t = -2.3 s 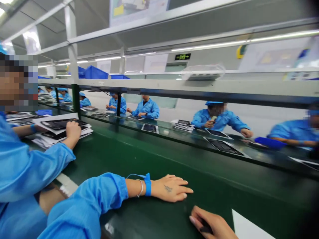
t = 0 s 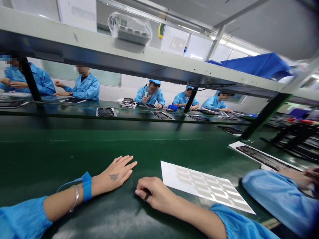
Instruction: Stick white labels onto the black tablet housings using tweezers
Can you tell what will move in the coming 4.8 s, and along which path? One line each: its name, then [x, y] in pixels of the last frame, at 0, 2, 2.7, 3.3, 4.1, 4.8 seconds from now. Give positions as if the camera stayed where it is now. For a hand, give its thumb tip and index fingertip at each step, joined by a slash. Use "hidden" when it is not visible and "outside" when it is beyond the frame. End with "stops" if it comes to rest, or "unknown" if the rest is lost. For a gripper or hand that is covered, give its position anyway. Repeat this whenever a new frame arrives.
black tweezers: [147, 196] hidden [148, 199] [144, 199] [143, 194] [150, 172]
left hand: [132, 172]/[137, 164] [132, 173]/[137, 165] [131, 173]/[137, 164] [130, 170]/[134, 158] [129, 170]/[137, 161] [130, 169]/[137, 160]

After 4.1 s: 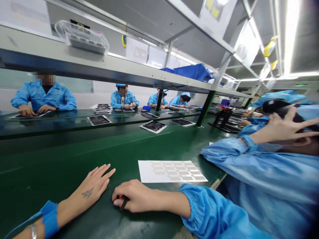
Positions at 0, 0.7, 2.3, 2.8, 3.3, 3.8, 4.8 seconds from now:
black tweezers: [124, 202] [128, 177] hidden hidden [175, 162] [171, 161] [168, 158]
black tablet housing on white liner: [153, 125] [153, 125] [142, 129] [101, 162] outside [104, 237] [104, 237]
left hand: [108, 181]/[115, 169] [108, 180]/[115, 168] [109, 182]/[117, 173] [98, 174]/[104, 176] outside/[123, 236] [164, 191]/[164, 178] [163, 191]/[166, 180]
right hand: [117, 205]/[115, 206] [122, 176]/[123, 182] [135, 135]/[136, 132] [120, 169]/[113, 170] [176, 148]/[170, 160] [167, 160]/[166, 165] [164, 155]/[164, 162]

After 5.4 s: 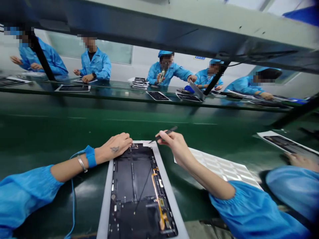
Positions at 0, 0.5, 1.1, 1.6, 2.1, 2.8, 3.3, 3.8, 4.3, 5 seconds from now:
black tweezers: [163, 134] [155, 135] [154, 136] [154, 136] [154, 135] [149, 140] [149, 144] [162, 139] [162, 139] [148, 142]
left hand: [130, 144]/[129, 147] [131, 147]/[136, 149] [130, 146]/[136, 150] [131, 147]/[136, 149] [129, 146]/[138, 149] [128, 147]/[137, 148] [129, 147]/[137, 149] [130, 148]/[142, 148] [129, 148]/[142, 149] [134, 147]/[144, 147]
right hand: [159, 132]/[158, 139] [150, 133]/[154, 143] [149, 132]/[154, 143] [148, 132]/[153, 143] [148, 132]/[152, 142] [144, 140]/[142, 144] [143, 143]/[140, 146] [157, 135]/[157, 142] [156, 136]/[156, 143] [149, 142]/[146, 145]

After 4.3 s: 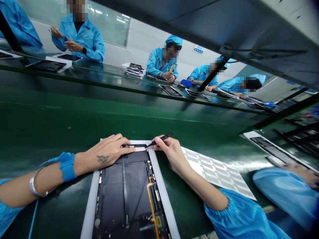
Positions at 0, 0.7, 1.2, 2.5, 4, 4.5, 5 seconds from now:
black tweezers: [159, 140] [144, 142] [130, 150] [144, 150] [150, 152] [144, 151] [146, 151]
black tablet housing on white liner: [127, 194] [127, 194] [127, 194] [127, 194] [107, 96] [97, 95] [97, 95]
left hand: [119, 148]/[135, 150] [126, 148]/[138, 148] [120, 148]/[128, 151] [124, 147]/[131, 151] [98, 81]/[93, 73] [137, 146]/[144, 142] [138, 148]/[146, 147]
right hand: [154, 137]/[153, 143] [145, 142]/[140, 145] [135, 148]/[133, 152] [146, 149]/[138, 151] [152, 147]/[147, 153] [144, 152]/[139, 153] [145, 152]/[140, 154]

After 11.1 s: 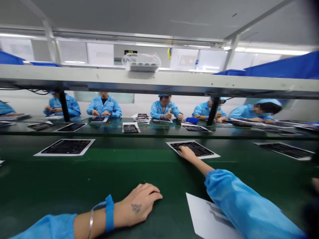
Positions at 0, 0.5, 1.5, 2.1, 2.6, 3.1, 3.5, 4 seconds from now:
black tweezers: hidden hidden [299, 226] [243, 205] [236, 202] [244, 196] [190, 189] [160, 184]
black tablet housing on white liner: [193, 149] [179, 154] hidden outside stops
small white label: hidden hidden hidden hidden [222, 217] [223, 206] [173, 206] [151, 201]
left hand: [152, 203]/[164, 201] [147, 189]/[155, 182] unknown
right hand: [177, 152]/[179, 151] [169, 153]/[166, 153] [285, 215]/[270, 215] [234, 199]/[234, 207] [229, 197]/[230, 207] [235, 192]/[235, 201] [182, 186]/[182, 192] [154, 181]/[159, 191]

